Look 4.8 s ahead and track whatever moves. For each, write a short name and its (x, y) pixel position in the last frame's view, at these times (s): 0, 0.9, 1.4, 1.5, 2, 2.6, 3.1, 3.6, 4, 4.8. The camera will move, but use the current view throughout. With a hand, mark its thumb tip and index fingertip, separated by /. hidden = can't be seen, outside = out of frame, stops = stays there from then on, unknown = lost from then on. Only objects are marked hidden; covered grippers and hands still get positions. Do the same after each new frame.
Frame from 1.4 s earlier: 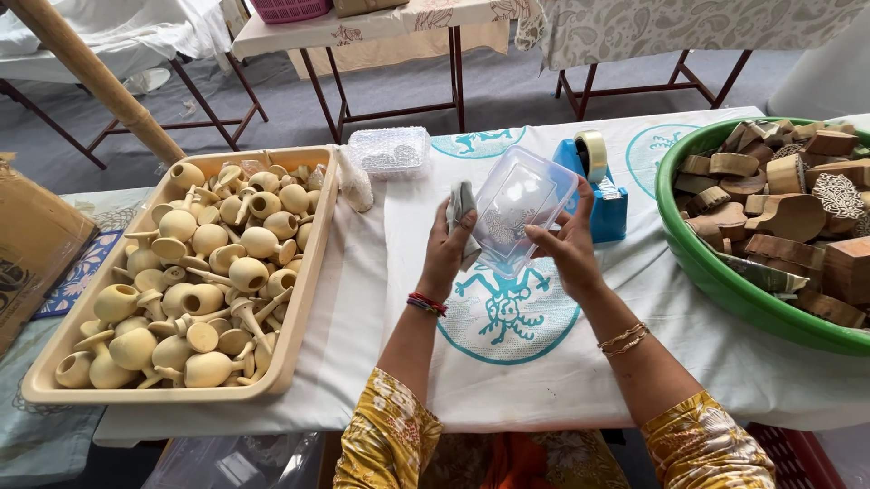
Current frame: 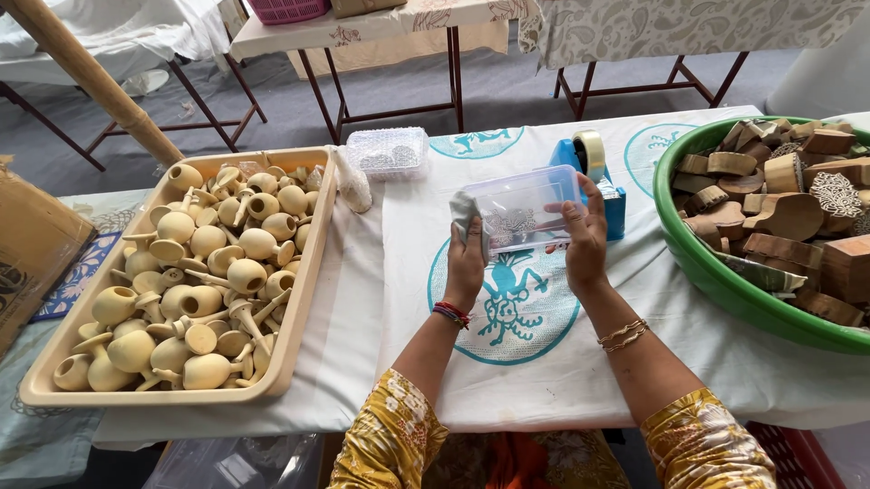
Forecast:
clear plastic box: (523, 209) (519, 209) (527, 210) (536, 196) (480, 211) (511, 237) (509, 220) (486, 270) (511, 237) (494, 237)
grey wiping cloth: (465, 217) (464, 218) (470, 215) (465, 215) (445, 210) (474, 228) (454, 215) (496, 225) (518, 244) (455, 221)
left hand: (474, 220)/(482, 223) (473, 220)/(482, 218) (475, 221)/(489, 219) (478, 225)/(495, 222) (462, 219)/(455, 211) (492, 232)/(488, 217) (470, 223)/(460, 205) (508, 246)/(487, 211) (513, 258)/(505, 221) (462, 228)/(445, 195)
right hand: (565, 203)/(573, 173) (567, 201)/(571, 172) (573, 198)/(572, 171) (583, 196)/(590, 170) (525, 220)/(533, 197) (529, 227)/(549, 175) (535, 227)/(566, 182) (526, 222)/(506, 219) (567, 203)/(547, 200) (541, 208)/(526, 200)

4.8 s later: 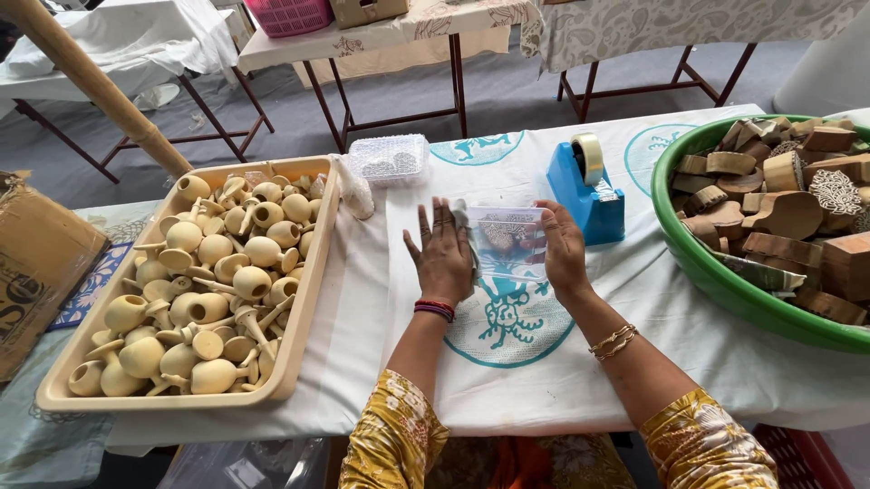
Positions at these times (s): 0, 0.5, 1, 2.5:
clear plastic box: (500, 240) (492, 244) (483, 241) (491, 217)
grey wiping cloth: (461, 225) (481, 218) (436, 231) (457, 233)
left hand: (468, 232)/(450, 199) (487, 233)/(472, 196) (450, 224)/(452, 223) (442, 225)/(465, 213)
right hand: (547, 211)/(532, 203) (528, 220)/(516, 213) (535, 222)/(530, 211) (519, 227)/(519, 202)

